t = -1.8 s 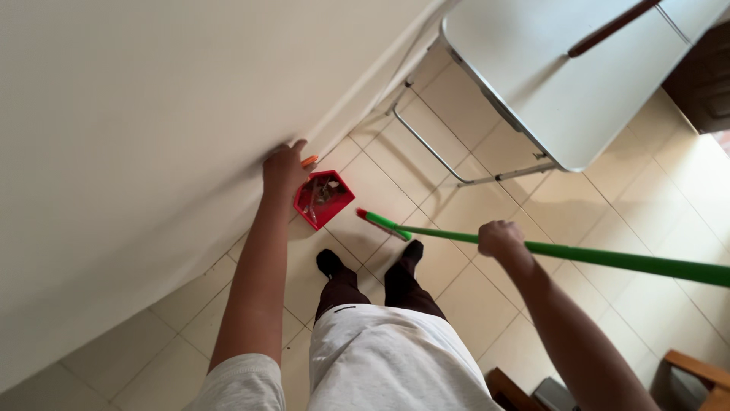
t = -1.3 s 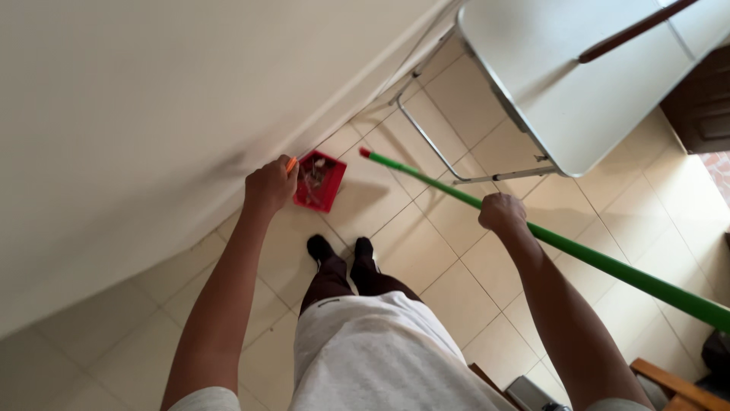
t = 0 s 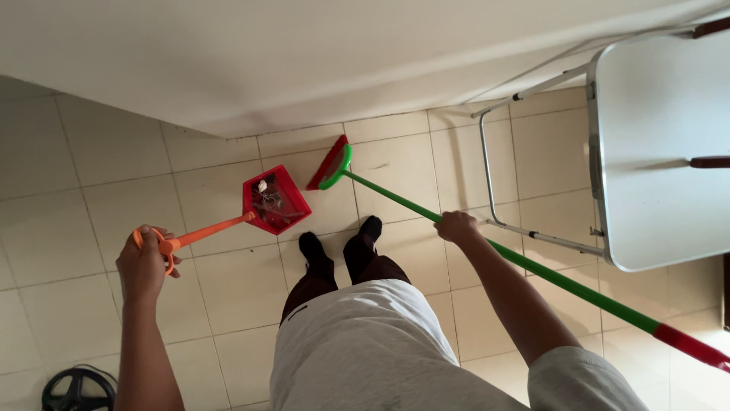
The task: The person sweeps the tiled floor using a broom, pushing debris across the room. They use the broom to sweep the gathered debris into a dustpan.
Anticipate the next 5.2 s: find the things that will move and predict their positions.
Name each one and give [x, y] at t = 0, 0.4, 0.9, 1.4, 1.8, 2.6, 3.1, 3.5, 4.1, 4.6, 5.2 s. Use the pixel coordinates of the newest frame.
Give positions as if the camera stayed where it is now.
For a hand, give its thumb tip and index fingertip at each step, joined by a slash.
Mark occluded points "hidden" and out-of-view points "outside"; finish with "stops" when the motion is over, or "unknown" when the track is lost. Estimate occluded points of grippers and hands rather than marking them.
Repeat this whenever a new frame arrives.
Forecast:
green and red broom: [424, 212] [431, 238] [382, 204] [378, 218] [368, 188] [367, 188] [388, 196] [448, 189] [449, 167] [452, 181] [382, 196]
red dustpan with long orange handle: [274, 200] [263, 184] [245, 154] [225, 150] [221, 152] [226, 158] [233, 169] [280, 170] [297, 147] [296, 149] [286, 155]
left hand: [144, 224]/[165, 235] [154, 189]/[168, 199] [149, 152]/[162, 165] [149, 140]/[159, 154] [146, 140]/[156, 156] [165, 140]/[172, 154] [195, 147]/[199, 153] [244, 152]/[246, 160] [270, 134]/[271, 148] [271, 134]/[272, 150] [273, 131]/[273, 144]
right hand: [436, 227]/[447, 226] [444, 255]/[457, 260] [385, 219]/[395, 233] [379, 236]/[388, 251] [371, 202]/[385, 210] [378, 205]/[394, 208] [406, 209]/[417, 209] [466, 201]/[477, 201] [463, 181]/[472, 180] [466, 199]/[472, 198] [392, 211]/[399, 210]

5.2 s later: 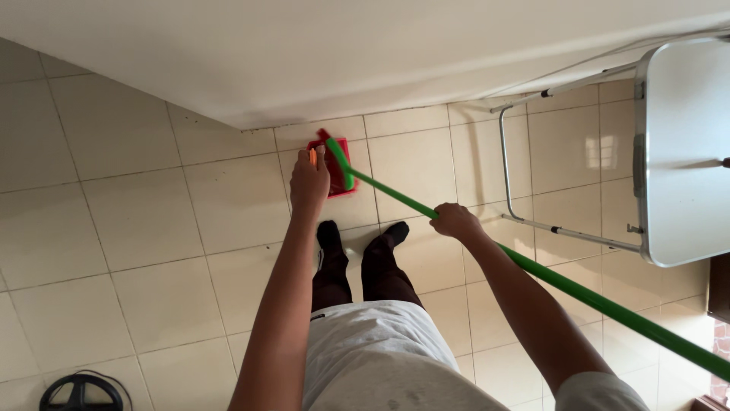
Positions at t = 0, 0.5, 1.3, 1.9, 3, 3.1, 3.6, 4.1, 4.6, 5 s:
green and red broom: [420, 207] [464, 195] [401, 210] [432, 191] [424, 191] [407, 201] [368, 220] [408, 187] [328, 222] [395, 207]
red dustpan with long orange handle: [332, 172] [314, 173] [290, 180] [273, 180] [252, 190] [251, 191] [238, 196] [212, 195] stops
left hand: [321, 147]/[315, 159] [291, 151]/[289, 167] [263, 155]/[261, 165] [237, 158]/[238, 168] [201, 168]/[205, 179] [205, 170]/[207, 179] [192, 172]/[198, 184] [143, 175]/[156, 188] [154, 174]/[161, 185] [145, 173]/[160, 186]
right hand: [432, 223]/[437, 220] [475, 211]/[482, 210] [413, 224]/[419, 222] [447, 210]/[453, 210] [440, 211]/[448, 211] [423, 219]/[427, 217] [379, 232]/[384, 228] [424, 207]/[431, 208] [344, 236]/[352, 235] [404, 221]/[412, 218]

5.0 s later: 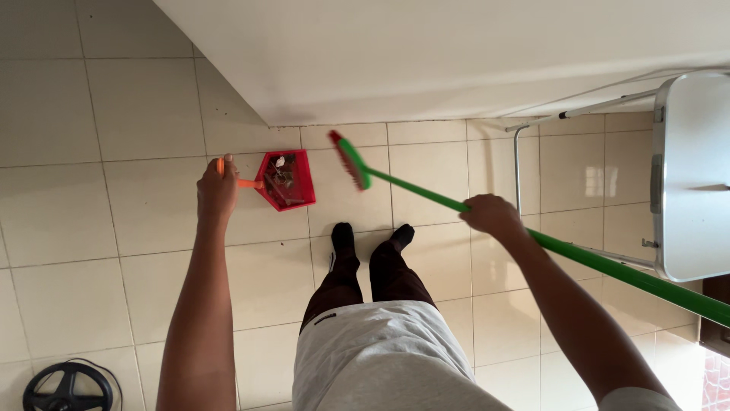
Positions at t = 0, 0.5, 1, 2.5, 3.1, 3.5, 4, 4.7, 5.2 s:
green and red broom: [449, 203] [458, 196] [389, 226] [435, 228] [526, 153] [484, 175] [443, 181] [429, 203] [345, 247]
red dustpan with long orange handle: [285, 179] [288, 178] [290, 185] [322, 187] [354, 179] [353, 177] [325, 202] [262, 241] [242, 249]
left hand: [229, 156]/[236, 171] [236, 160]/[237, 171] [250, 164]/[250, 177] [277, 166]/[274, 176] [316, 171]/[312, 182] [316, 176]/[311, 183] [274, 197]/[274, 203] [201, 240]/[211, 249] [206, 239]/[210, 242]
right hand: [459, 216]/[464, 214] [472, 213]/[480, 217] [401, 234]/[406, 236] [447, 239]/[449, 239] [541, 169]/[545, 170] [501, 184]/[501, 183] [459, 190]/[467, 187] [446, 218]/[451, 217] [360, 258]/[371, 259]

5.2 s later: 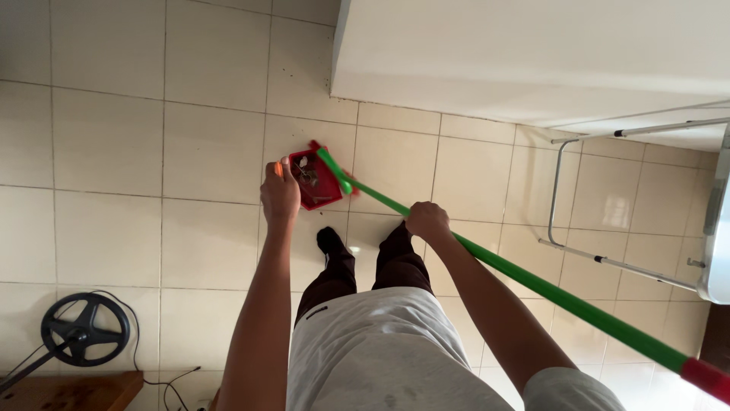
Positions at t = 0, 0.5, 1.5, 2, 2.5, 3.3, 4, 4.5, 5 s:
green and red broom: [397, 207] [437, 174] [366, 214] [422, 194] [367, 225] [432, 179] [341, 233] [441, 230] [489, 243]
red dustpan with long orange handle: [311, 179] [291, 181] [265, 192] [251, 194] [251, 190] [248, 202] [239, 217] [278, 216] [349, 189]
left hand: [284, 159]/[282, 168] [228, 169]/[234, 182] [199, 181]/[204, 191] [189, 183]/[190, 190] [188, 184]/[189, 193] [150, 195]/[162, 209] [157, 228]/[166, 231] [241, 194]/[240, 202] [356, 164]/[339, 161]
right hand: [411, 219]/[419, 222] [446, 185]/[454, 185] [379, 221]/[384, 224] [433, 208]/[443, 212] [378, 231]/[385, 237] [446, 196]/[454, 197] [357, 244]/[356, 237] [461, 243]/[462, 241] [515, 258]/[517, 260]

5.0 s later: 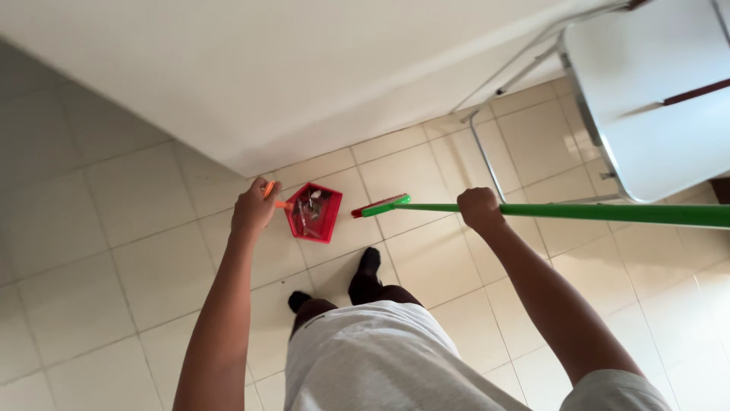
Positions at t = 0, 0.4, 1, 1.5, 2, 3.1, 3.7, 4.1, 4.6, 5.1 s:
green and red broom: [445, 208] [449, 210] [434, 206] [432, 208] [465, 224] [527, 196] [415, 318] [355, 395] [416, 405] [371, 409]
red dustpan with long orange handle: [313, 212] [357, 181] [361, 178] [347, 174] [406, 183] stops
left hand: [281, 185]/[270, 189] [353, 137]/[345, 136] [386, 116]/[373, 119] [375, 113]/[364, 112] [413, 121]/[403, 103] [494, 201]/[483, 200] [397, 307]/[388, 309] [342, 372]/[337, 374] [407, 353]/[408, 356] [360, 376]/[361, 376]
right hand: [474, 211]/[477, 212] [472, 218]/[473, 216] [458, 226]/[457, 221] [455, 230]/[454, 223] [448, 222]/[449, 218] [604, 199]/[626, 164] [472, 326]/[466, 313] [383, 396]/[390, 408] outside outside

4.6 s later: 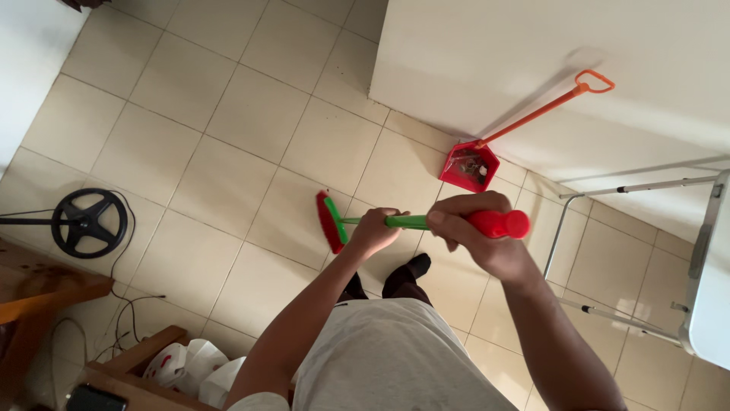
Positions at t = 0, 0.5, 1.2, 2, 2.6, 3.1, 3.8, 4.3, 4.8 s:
green and red broom: [401, 221] [354, 221] [453, 251] [526, 283] [534, 291] [619, 281] [568, 249] [539, 258] [578, 284]
left hand: [406, 218]/[402, 227] [347, 228]/[346, 231] [456, 246]/[455, 249] [506, 262]/[502, 268] [489, 282]/[487, 285] [582, 257]/[576, 263] [538, 234]/[523, 233] [522, 243]/[498, 246] [559, 266]/[531, 274]
right hand: [439, 218]/[432, 228] [435, 188]/[439, 209] [521, 287]/[512, 285] [596, 342]/[598, 358] [670, 278]/[670, 308] outside [719, 299]/[715, 311] [618, 297]/[599, 305] [713, 336]/[704, 358]

